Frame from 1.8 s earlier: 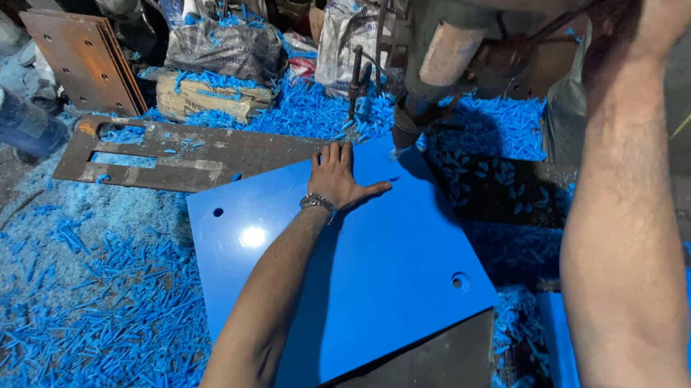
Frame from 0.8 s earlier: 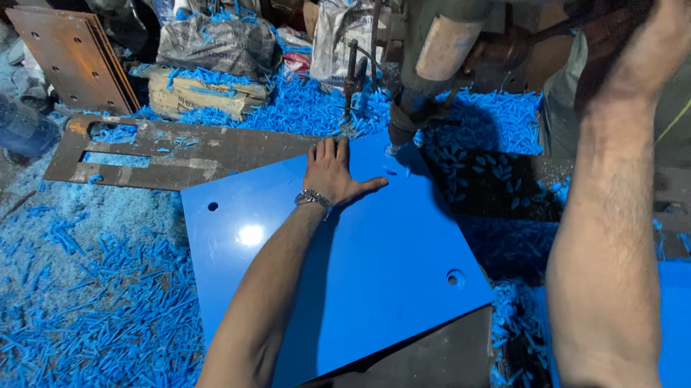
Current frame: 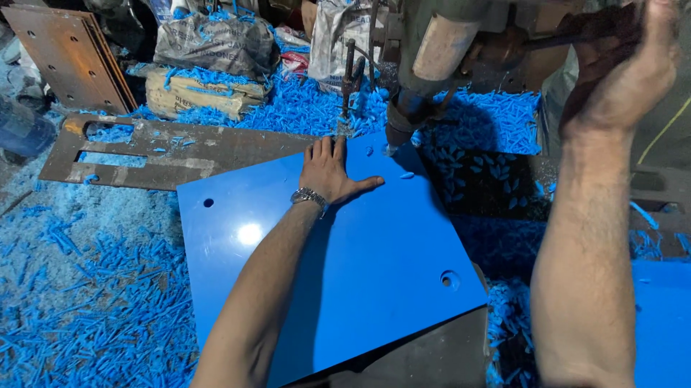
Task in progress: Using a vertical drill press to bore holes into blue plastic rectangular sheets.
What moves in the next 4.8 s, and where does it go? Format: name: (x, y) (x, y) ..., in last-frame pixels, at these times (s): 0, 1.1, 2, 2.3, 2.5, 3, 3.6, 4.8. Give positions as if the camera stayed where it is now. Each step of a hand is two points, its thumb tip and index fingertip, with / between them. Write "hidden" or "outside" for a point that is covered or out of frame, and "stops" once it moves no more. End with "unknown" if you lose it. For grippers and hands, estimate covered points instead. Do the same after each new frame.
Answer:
drill press feed handle: (543, 43) (544, 56) (536, 60) (539, 63) (535, 67) (533, 71) (531, 67) (528, 49)
right hand: (665, 16)/outside (651, 44)/(607, 57) (642, 74)/(605, 92) (636, 75)/(600, 90) (628, 79)/(605, 81) (618, 88)/(588, 100) (620, 94)/(586, 114) (573, 31)/(556, 26)

